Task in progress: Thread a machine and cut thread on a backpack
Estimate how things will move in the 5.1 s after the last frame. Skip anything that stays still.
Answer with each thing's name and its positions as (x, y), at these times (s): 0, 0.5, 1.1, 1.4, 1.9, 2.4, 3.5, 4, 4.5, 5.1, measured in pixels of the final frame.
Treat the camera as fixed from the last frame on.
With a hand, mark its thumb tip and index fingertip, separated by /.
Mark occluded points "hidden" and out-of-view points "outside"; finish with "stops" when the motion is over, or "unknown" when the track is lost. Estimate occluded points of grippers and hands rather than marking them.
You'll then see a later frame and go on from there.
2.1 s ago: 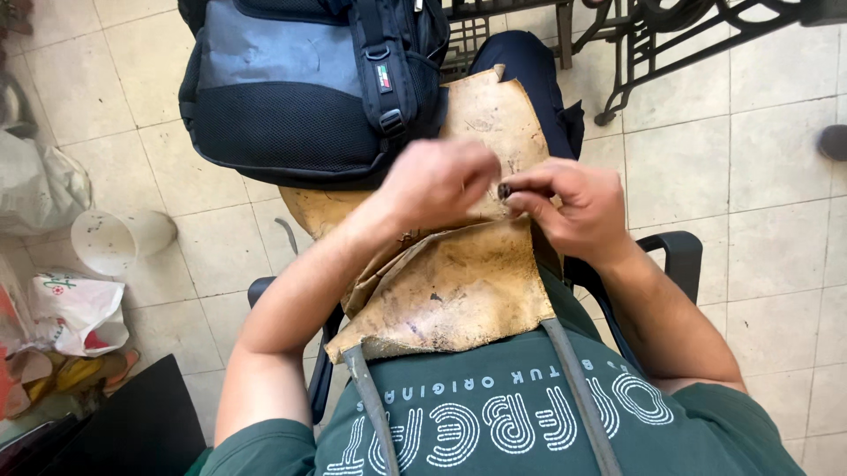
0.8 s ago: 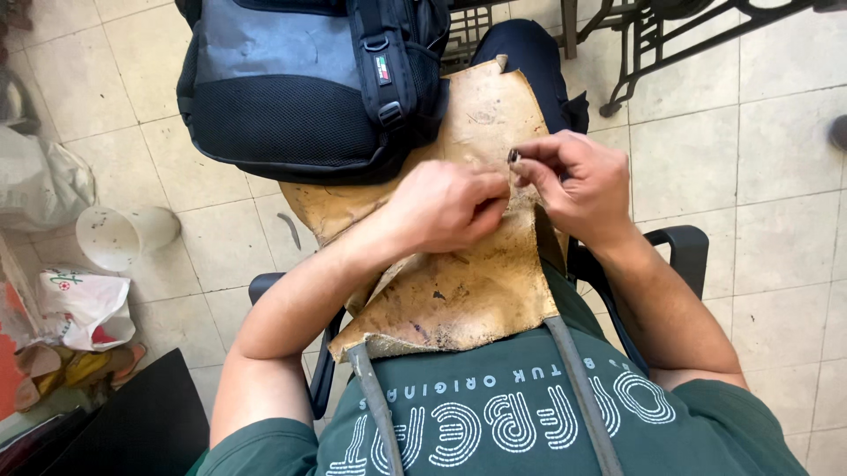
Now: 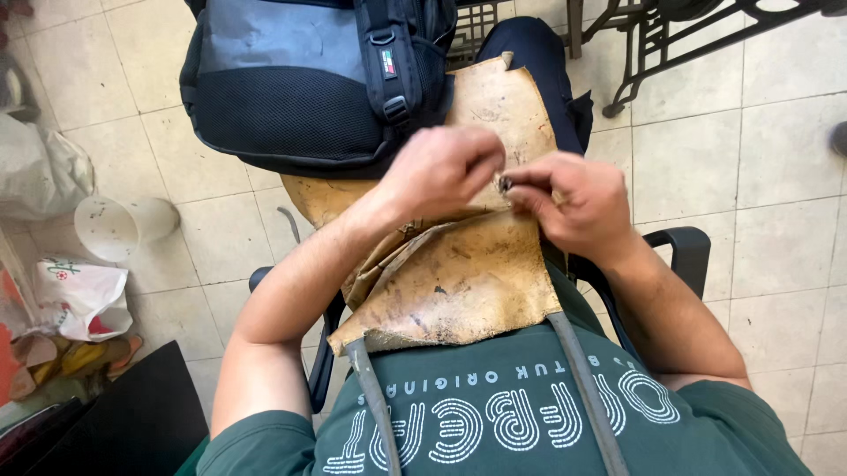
small dark metal bobbin: (506, 184) (514, 162) (504, 200) (514, 183) (501, 185) (520, 155) (521, 165) (510, 192) (504, 192) (516, 173)
left hand: (498, 164)/(489, 166) (504, 175)/(488, 180) (503, 159)/(488, 159) (498, 186)/(490, 185) (487, 158)/(475, 157) (507, 210)/(487, 209) (511, 213)/(495, 211) (494, 190)/(487, 188) (490, 136)/(486, 134) (495, 190)/(489, 183)
right hand: (506, 191)/(509, 180) (519, 162)/(516, 157) (503, 202)/(502, 190) (516, 185)/(513, 176) (498, 188)/(499, 180) (521, 162)/(519, 154) (524, 168)/(524, 158) (510, 200)/(512, 187) (503, 196)/(510, 185) (516, 181)/(517, 168)

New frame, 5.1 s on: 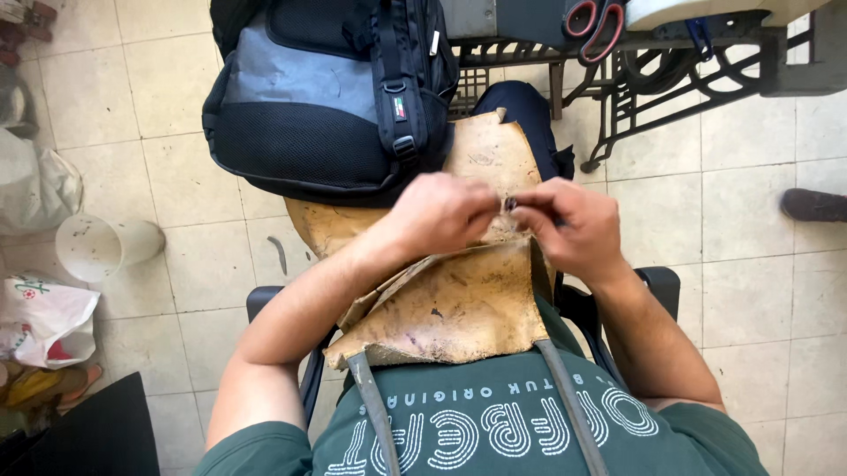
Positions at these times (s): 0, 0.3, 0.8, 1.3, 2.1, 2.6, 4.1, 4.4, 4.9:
small dark metal bobbin: (510, 204) (515, 195) (496, 226) (503, 200) (515, 191) (495, 228) (510, 220) (521, 195) (498, 233)
left hand: (490, 218)/(485, 211) (502, 228)/(491, 227) (488, 186)/(480, 197) (487, 220)/(481, 213) (494, 235)/(484, 232) (478, 206)/(470, 207) (491, 212)/(490, 211) (497, 238)/(492, 237) (483, 198)/(477, 196)
right hand: (509, 210)/(510, 200) (520, 199)/(519, 189) (498, 227)/(495, 215) (504, 204)/(502, 194) (517, 193)/(520, 184) (502, 238)/(499, 220) (515, 223)/(512, 210) (524, 191)/(527, 178) (502, 235)/(499, 223)

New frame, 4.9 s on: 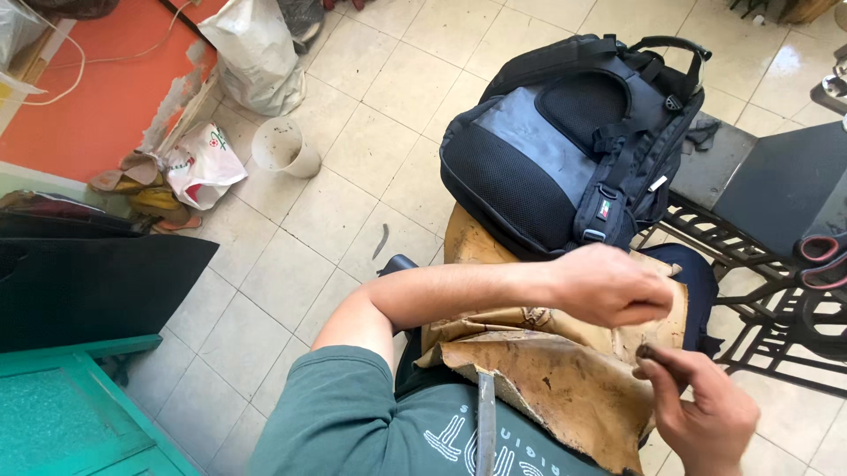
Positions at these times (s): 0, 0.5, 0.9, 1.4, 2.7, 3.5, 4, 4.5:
small dark metal bobbin: (643, 352) (663, 340) (677, 332) (656, 332) (640, 333) (642, 333) (651, 324) (664, 327)
left hand: (662, 314)/(651, 310) (669, 346)/(653, 340) (649, 349)/(666, 351) (622, 337)/(628, 331) (646, 309)/(636, 304) (645, 314)/(634, 311) (650, 320)/(635, 314) (644, 343)/(626, 337)
right hand: (647, 356)/(651, 344) (679, 339)/(689, 325) (680, 335)/(691, 327) (654, 333)/(663, 330) (644, 334)/(646, 328) (644, 334)/(646, 326) (654, 328)/(656, 322) (668, 330)/(671, 325)

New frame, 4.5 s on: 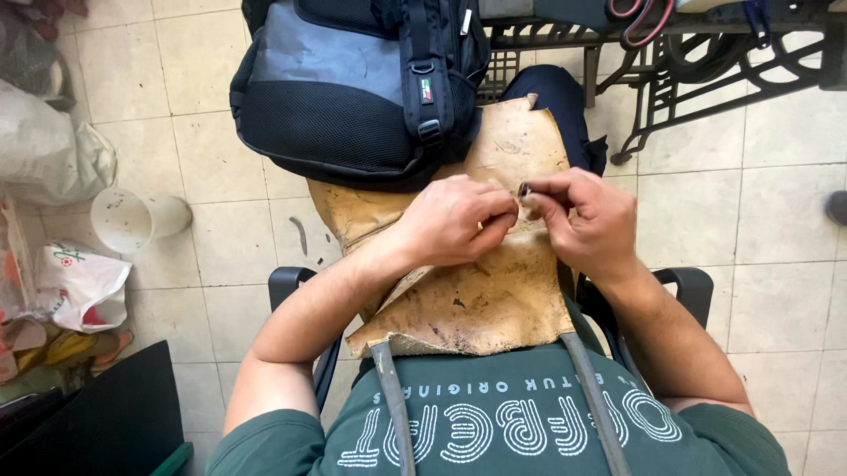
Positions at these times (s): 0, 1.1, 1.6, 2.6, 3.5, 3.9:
small dark metal bobbin: (524, 189) (524, 200) (525, 201) (520, 188) (526, 219) (528, 220)
left hand: (514, 219)/(497, 222) (513, 208)/(503, 216) (510, 224)/(499, 221) (518, 193)/(525, 180) (522, 216)/(521, 213) (526, 214)/(524, 210)
right hand: (529, 189)/(529, 183) (527, 203)/(526, 194) (526, 203)/(530, 193) (566, 265)/(534, 252) (538, 218)/(531, 214) (536, 221)/(529, 212)

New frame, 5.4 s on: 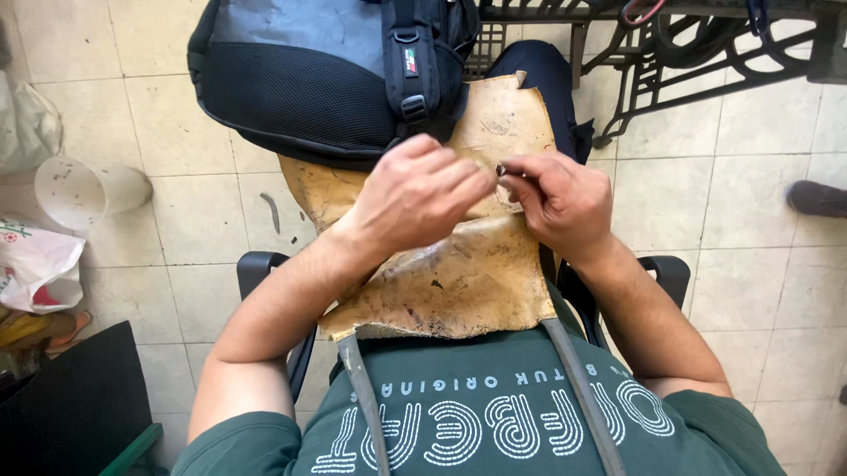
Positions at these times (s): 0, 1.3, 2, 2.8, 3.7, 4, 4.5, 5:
small dark metal bobbin: (502, 169) (488, 202) (510, 182) (501, 199) (512, 182) (504, 196) (527, 153) (524, 146)
left hand: (483, 186)/(483, 184) (493, 166)/(479, 171) (499, 194)/(486, 196) (498, 182)/(486, 181) (488, 201)/(477, 199) (490, 169)/(477, 172) (513, 186)/(497, 188) (517, 153)/(489, 158)
right hand: (499, 171)/(502, 161) (487, 202)/(494, 193) (501, 185)/(513, 173) (495, 200)/(508, 190) (509, 185)/(517, 175) (501, 199)/(509, 186) (527, 157)/(536, 150) (514, 162)/(527, 153)

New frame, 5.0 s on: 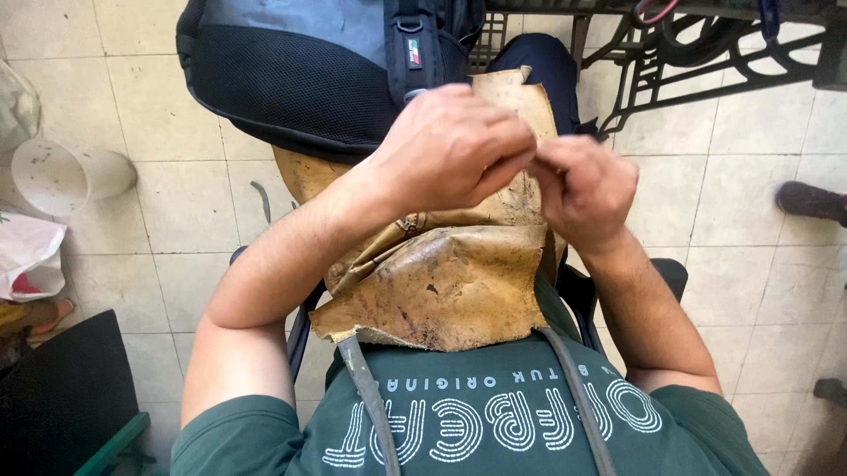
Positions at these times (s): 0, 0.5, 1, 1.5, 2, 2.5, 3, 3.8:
small dark metal bobbin: (537, 144) (535, 137) (556, 69) (563, 10) outside outside outside outside
left hand: (531, 151)/(500, 155) (533, 108)/(510, 112) (542, 107)/(518, 104) (565, 18)/(536, 27) outside outside outside outside
right hand: (525, 159)/(538, 150) (537, 137)/(549, 129) (562, 71)/(570, 64) (566, 13)/(579, 3) outside outside outside outside

